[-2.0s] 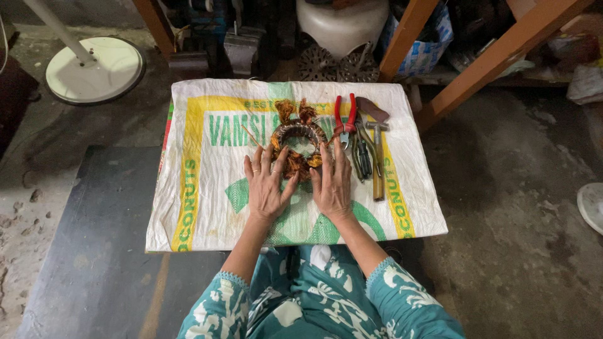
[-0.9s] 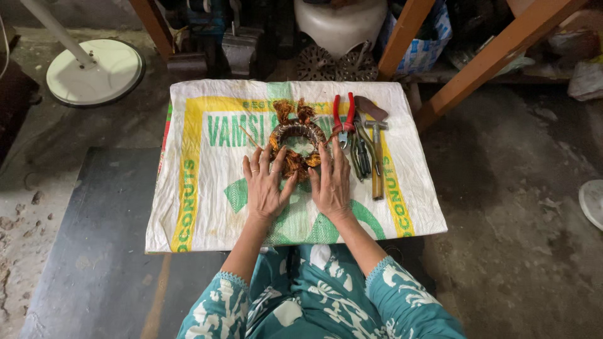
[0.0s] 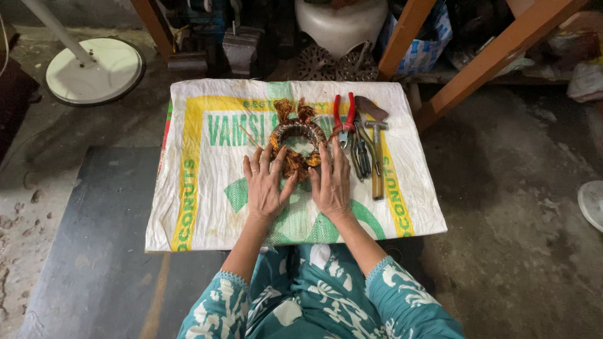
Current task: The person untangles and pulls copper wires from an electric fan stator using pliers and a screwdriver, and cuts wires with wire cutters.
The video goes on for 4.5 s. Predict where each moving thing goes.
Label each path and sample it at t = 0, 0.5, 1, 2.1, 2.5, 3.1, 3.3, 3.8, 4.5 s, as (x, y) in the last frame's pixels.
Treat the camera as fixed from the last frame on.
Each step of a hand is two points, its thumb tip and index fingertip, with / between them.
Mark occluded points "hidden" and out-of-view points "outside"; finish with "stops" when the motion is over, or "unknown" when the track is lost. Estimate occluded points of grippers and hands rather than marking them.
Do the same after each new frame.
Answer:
left hand: (296, 174)/(282, 146) (295, 174)/(281, 146) (293, 131)/(282, 113) (287, 140)/(280, 117) (287, 140)/(282, 118) (290, 140)/(284, 123) (308, 160)/(293, 144) (294, 156)/(287, 145) (314, 193)/(292, 135)
right hand: (311, 168)/(323, 143) (314, 168)/(327, 142) (306, 135)/(319, 109) (311, 142)/(324, 120) (312, 144)/(325, 122) (313, 146)/(325, 127) (314, 147)/(324, 130) (322, 144)/(325, 139) (336, 149)/(330, 139)

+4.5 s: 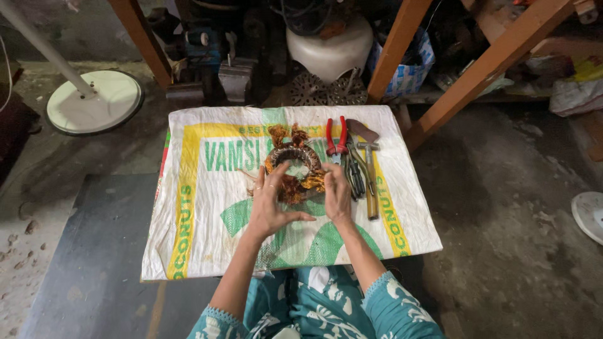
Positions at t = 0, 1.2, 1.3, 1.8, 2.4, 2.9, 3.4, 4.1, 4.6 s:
left hand: (311, 219)/(287, 164) (300, 184)/(292, 176) (300, 183)/(292, 175) (289, 197)/(283, 171) (289, 197)/(269, 173) (282, 199)/(272, 187) (281, 199)/(272, 190) stops
right hand: (331, 175)/(324, 165) (322, 177)/(331, 168) (323, 177)/(332, 168) (302, 189)/(328, 161) (305, 183)/(312, 160) (281, 181)/(286, 176) (279, 175)/(284, 174) (288, 167)/(289, 166) (287, 182)/(287, 168)

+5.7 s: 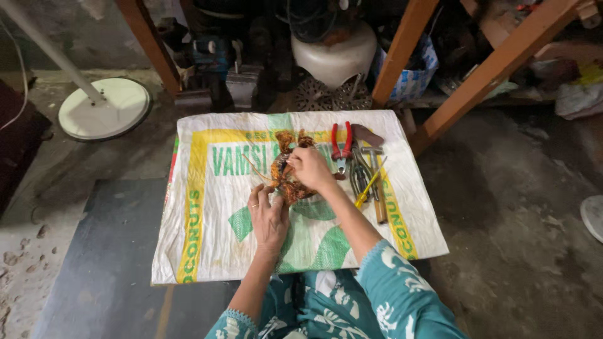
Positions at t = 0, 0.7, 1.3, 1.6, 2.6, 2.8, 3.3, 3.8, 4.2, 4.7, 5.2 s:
left hand: (285, 203)/(281, 199) (287, 205)/(282, 196) (280, 204)/(264, 180) (277, 204)/(267, 184) (282, 204)/(267, 187) (282, 203)/(266, 185) (301, 208)/(281, 176) (312, 187)/(298, 172) (312, 177)/(315, 163) (318, 196)/(304, 181) (293, 195)/(299, 180)
right hand: (291, 157)/(291, 164) (287, 162)/(288, 165) (290, 177)/(275, 164) (288, 178)/(272, 156) (292, 179)/(274, 175) (296, 169)/(283, 157) (329, 173)/(330, 160) (331, 175)/(334, 162) (332, 175)/(333, 163) stops

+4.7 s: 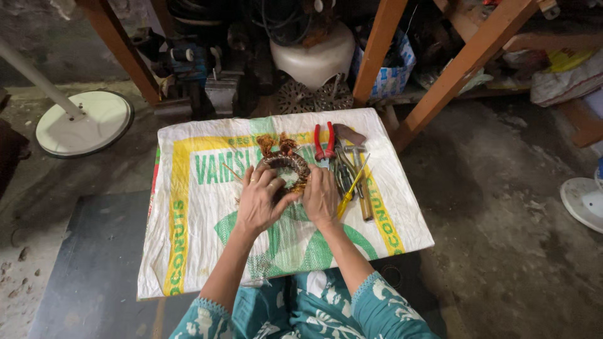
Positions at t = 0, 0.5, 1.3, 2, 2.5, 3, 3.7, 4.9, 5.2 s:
fan stator with copper windings: (284, 174) (282, 175) (279, 175) (279, 173) (278, 173) (279, 174) (277, 175) (280, 161) (278, 161)
left hand: (298, 197)/(283, 183) (274, 197)/(278, 182) (276, 201)/(277, 183) (275, 169)/(242, 163) (274, 179)/(256, 167) (273, 178)/(252, 168) (278, 187)/(266, 186) (264, 180)/(255, 154) (261, 183)/(253, 155)
right hand: (311, 178)/(311, 164) (311, 177)/(311, 167) (308, 172)/(308, 170) (272, 168)/(296, 147) (288, 162)/(299, 158) (294, 157)/(297, 161) (293, 157)/(295, 155) (305, 181)/(305, 166) (303, 183)/(305, 167)

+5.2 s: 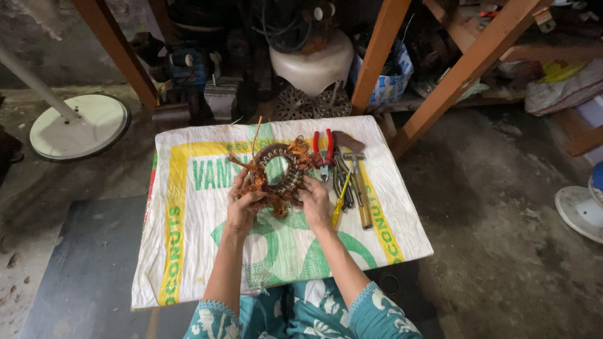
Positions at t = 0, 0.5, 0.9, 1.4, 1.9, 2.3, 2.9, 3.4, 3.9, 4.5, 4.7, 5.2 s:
yellow-handled screwdriver: (343, 196) (343, 196) (343, 196) (343, 196) (325, 197) (323, 198) (314, 211) stops
left hand: (259, 193)/(251, 164) (268, 192)/(254, 163) (277, 195)/(254, 171) (275, 190)/(250, 171) (275, 193)/(249, 170) (276, 193)/(248, 169) (272, 192)/(242, 169) (271, 194)/(260, 182) (270, 196)/(256, 183) (270, 195)/(260, 183) (270, 194)/(260, 182) (272, 195)/(253, 168)
right hand: (302, 192)/(304, 176) (301, 193)/(302, 177) (301, 195)/(303, 175) (297, 196)/(301, 179) (327, 197)/(339, 181) (327, 197)/(335, 178) (322, 208)/(313, 194) (319, 206)/(312, 195) (320, 207)/(309, 197) (318, 208)/(309, 198) (316, 210)/(308, 198) (313, 211)/(307, 202)

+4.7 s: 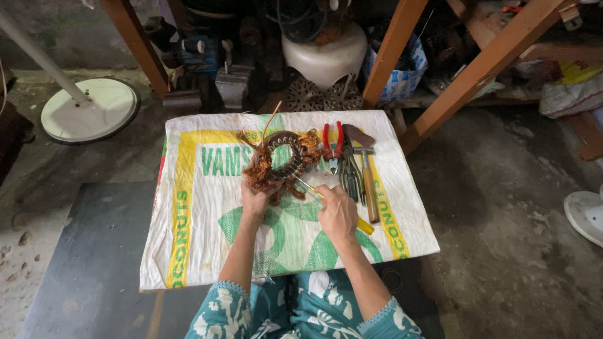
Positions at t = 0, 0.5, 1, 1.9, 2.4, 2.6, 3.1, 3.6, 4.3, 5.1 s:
left hand: (280, 185)/(270, 172) (282, 185)/(264, 158) (281, 186)/(266, 163) (280, 186)/(270, 171) (281, 186)/(268, 171) (280, 186)/(269, 172) (281, 188)/(264, 163) (281, 187)/(260, 158) (280, 187)/(267, 171) (279, 186)/(267, 173)
right hand: (325, 203)/(318, 190) (322, 204)/(317, 195) (317, 198)/(314, 193) (319, 200)/(317, 194) (320, 201)/(317, 193) (320, 201)/(316, 193) (320, 203)/(316, 194) (319, 190)/(316, 187) (319, 192)/(318, 186) (322, 195)/(319, 188)

